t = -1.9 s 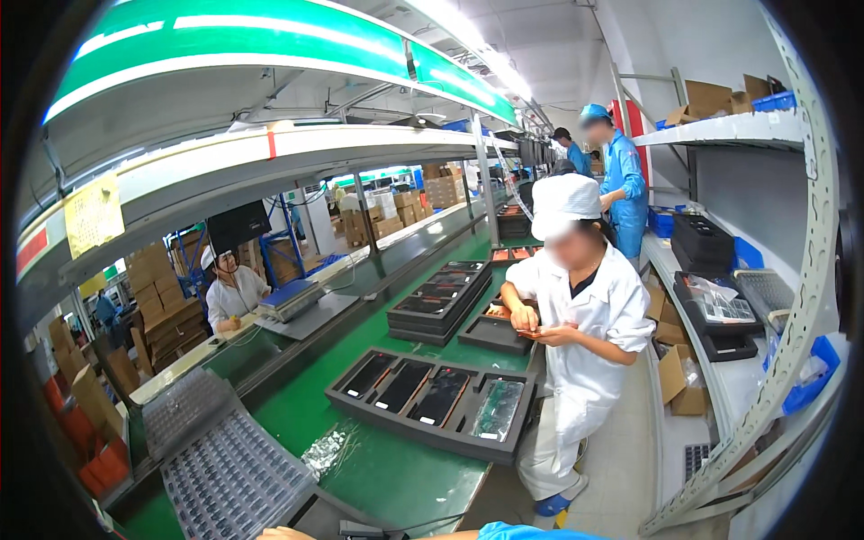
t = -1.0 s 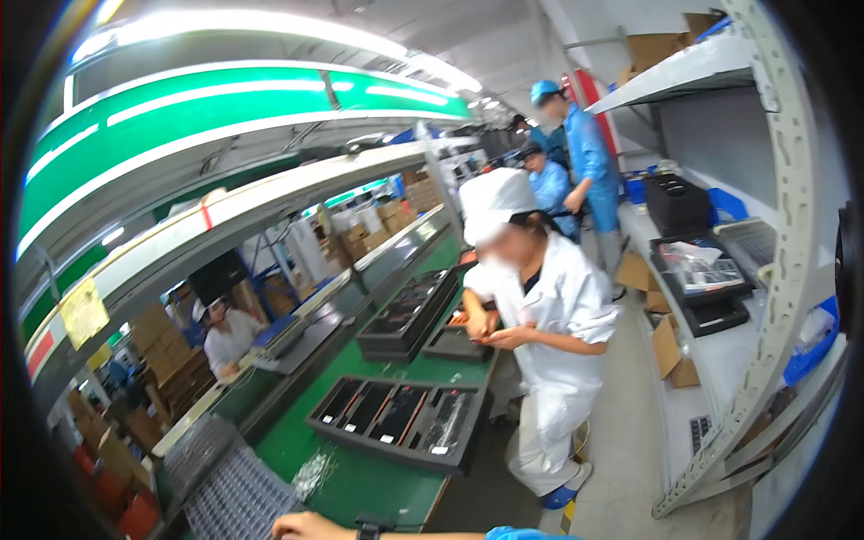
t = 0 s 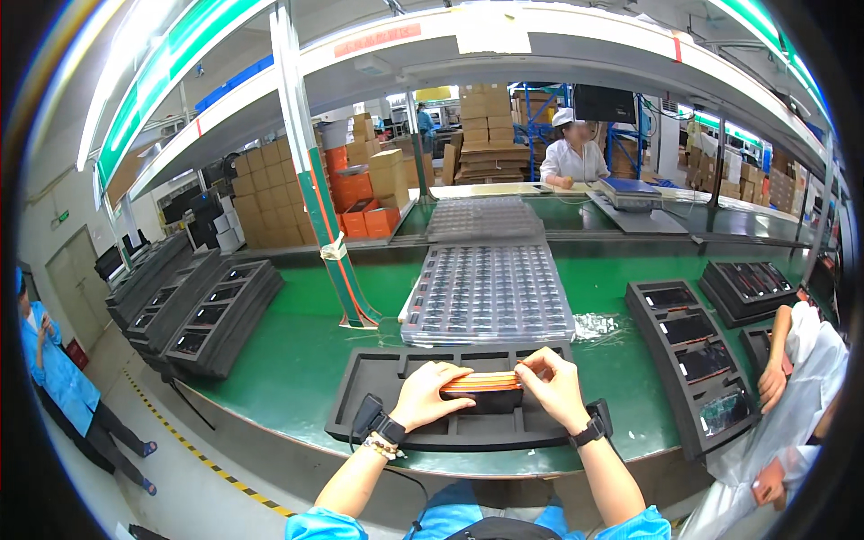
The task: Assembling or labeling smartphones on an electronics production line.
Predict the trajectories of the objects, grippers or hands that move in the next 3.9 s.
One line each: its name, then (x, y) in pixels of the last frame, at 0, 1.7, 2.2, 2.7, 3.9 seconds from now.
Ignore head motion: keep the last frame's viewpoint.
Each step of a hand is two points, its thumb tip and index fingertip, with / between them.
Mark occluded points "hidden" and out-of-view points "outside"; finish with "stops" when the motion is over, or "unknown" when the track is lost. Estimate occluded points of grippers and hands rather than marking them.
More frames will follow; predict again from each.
stack of orange smartphones: (482, 385) hidden hidden hidden (511, 355)
right hand: (519, 371)/(522, 368) (496, 518)/(475, 501) (513, 521)/(500, 515) (496, 526)/(482, 520) outside

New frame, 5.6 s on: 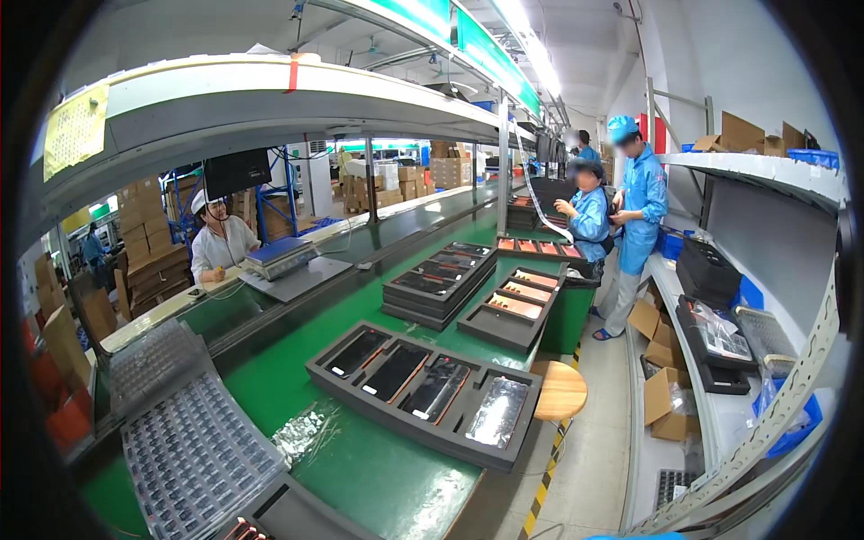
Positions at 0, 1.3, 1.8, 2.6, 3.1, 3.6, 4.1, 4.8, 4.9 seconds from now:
stack of orange smartphones: (246, 531) (246, 531) (246, 531) (246, 531) (246, 531) outside outside (203, 519) (207, 517)
left hand: outside outside outside outside outside/(221, 532) outside outside (200, 536)/(216, 529) (204, 539)/(218, 533)
right hand: outside outside outside outside outside outside outside (224, 539)/(232, 525) (223, 529)/(224, 526)

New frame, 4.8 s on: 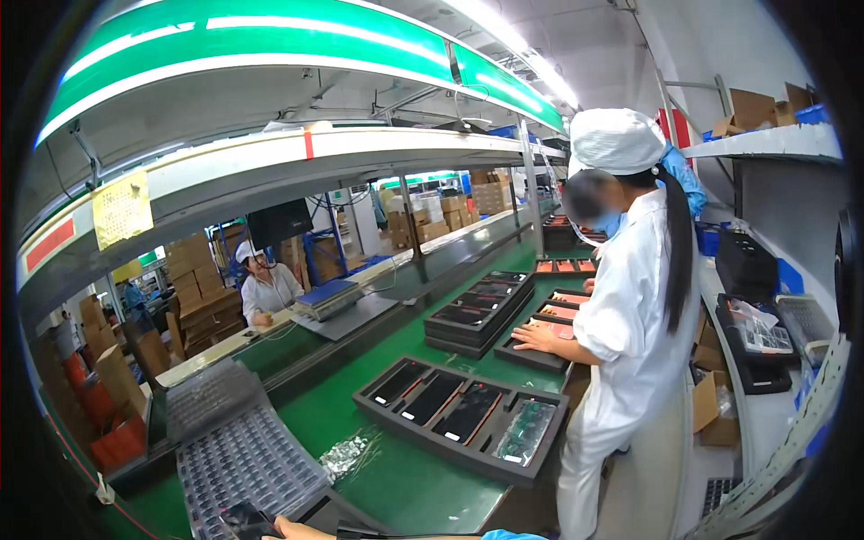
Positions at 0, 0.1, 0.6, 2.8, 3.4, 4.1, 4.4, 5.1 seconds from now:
black foam tray: (324, 518) (324, 518) (324, 518) outside outside (407, 524) (439, 392) (459, 405)
left hand: (242, 537)/(258, 533) outside/(259, 537) outside unknown
right hand: outside/(274, 532) (264, 532)/(266, 531) (269, 516)/(280, 506) (350, 526)/(342, 495) outside (592, 461)/(569, 454) (570, 421)/(557, 418) (567, 420)/(560, 414)

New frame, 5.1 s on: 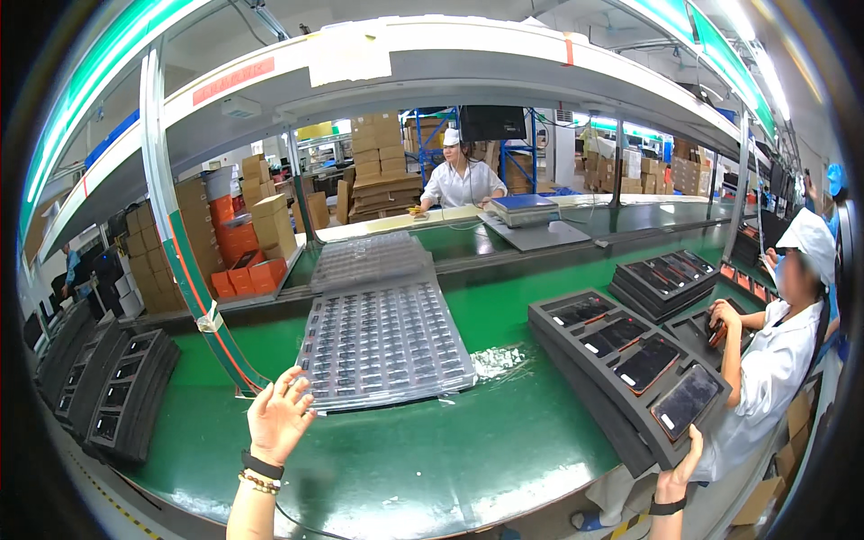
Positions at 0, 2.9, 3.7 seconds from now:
black foam tray: (124, 385) (117, 374) (200, 473)
left hand: (269, 382)/(296, 370) (131, 420)/(127, 411) (282, 475)/(277, 474)
right hand: (695, 429)/(691, 421) (133, 436)/(133, 429) (281, 501)/(278, 488)

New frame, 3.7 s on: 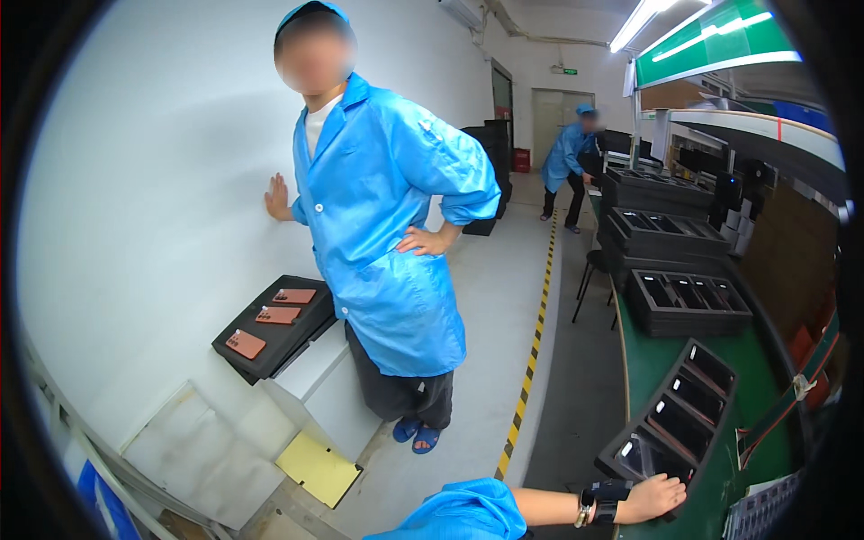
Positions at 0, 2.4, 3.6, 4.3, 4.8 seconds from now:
black foam tray: (675, 418) (672, 513) outside stops
orange smartphone: (645, 459) hidden (693, 497) (679, 483) (677, 510)
left hand: (674, 503)/(676, 497) outside (676, 505)/(691, 486) (685, 472)/(693, 462) (662, 516)/(681, 504)

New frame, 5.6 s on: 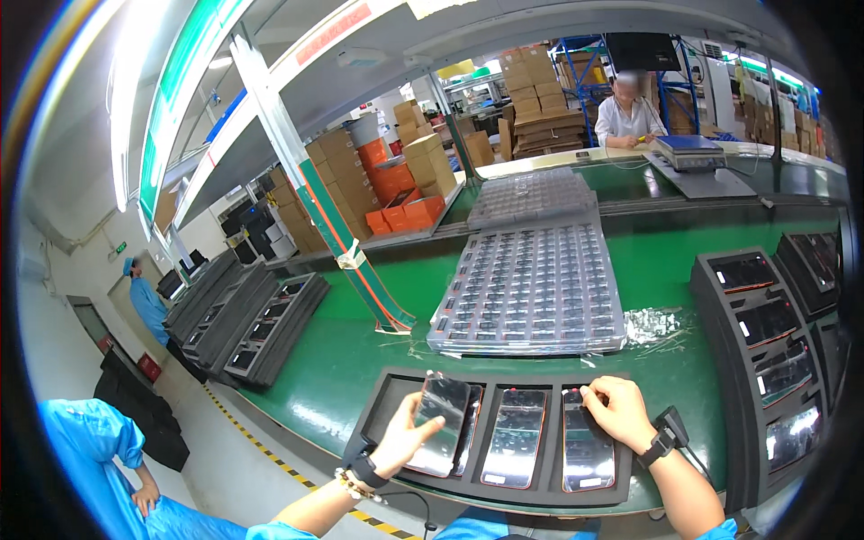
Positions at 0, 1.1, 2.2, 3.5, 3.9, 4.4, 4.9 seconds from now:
orange smartphone: (439, 423) (459, 409) hidden hidden hidden hidden hidden
stack of orange smartphones: hidden hidden (526, 429) (532, 427) (493, 406) (541, 444) (542, 426)
left hand: (442, 420)/(434, 398) (470, 415)/(458, 389) (541, 426)/(511, 393) (542, 423)/(544, 418) (503, 408)/(501, 380) (519, 453)/(562, 424) (524, 451)/(538, 408)
right hand: (584, 392)/(594, 401) (593, 385)/(600, 390) (593, 426)/(601, 397) (543, 435)/(558, 393) (588, 445)/(589, 409) (633, 409)/(631, 381) (580, 408)/(573, 395)

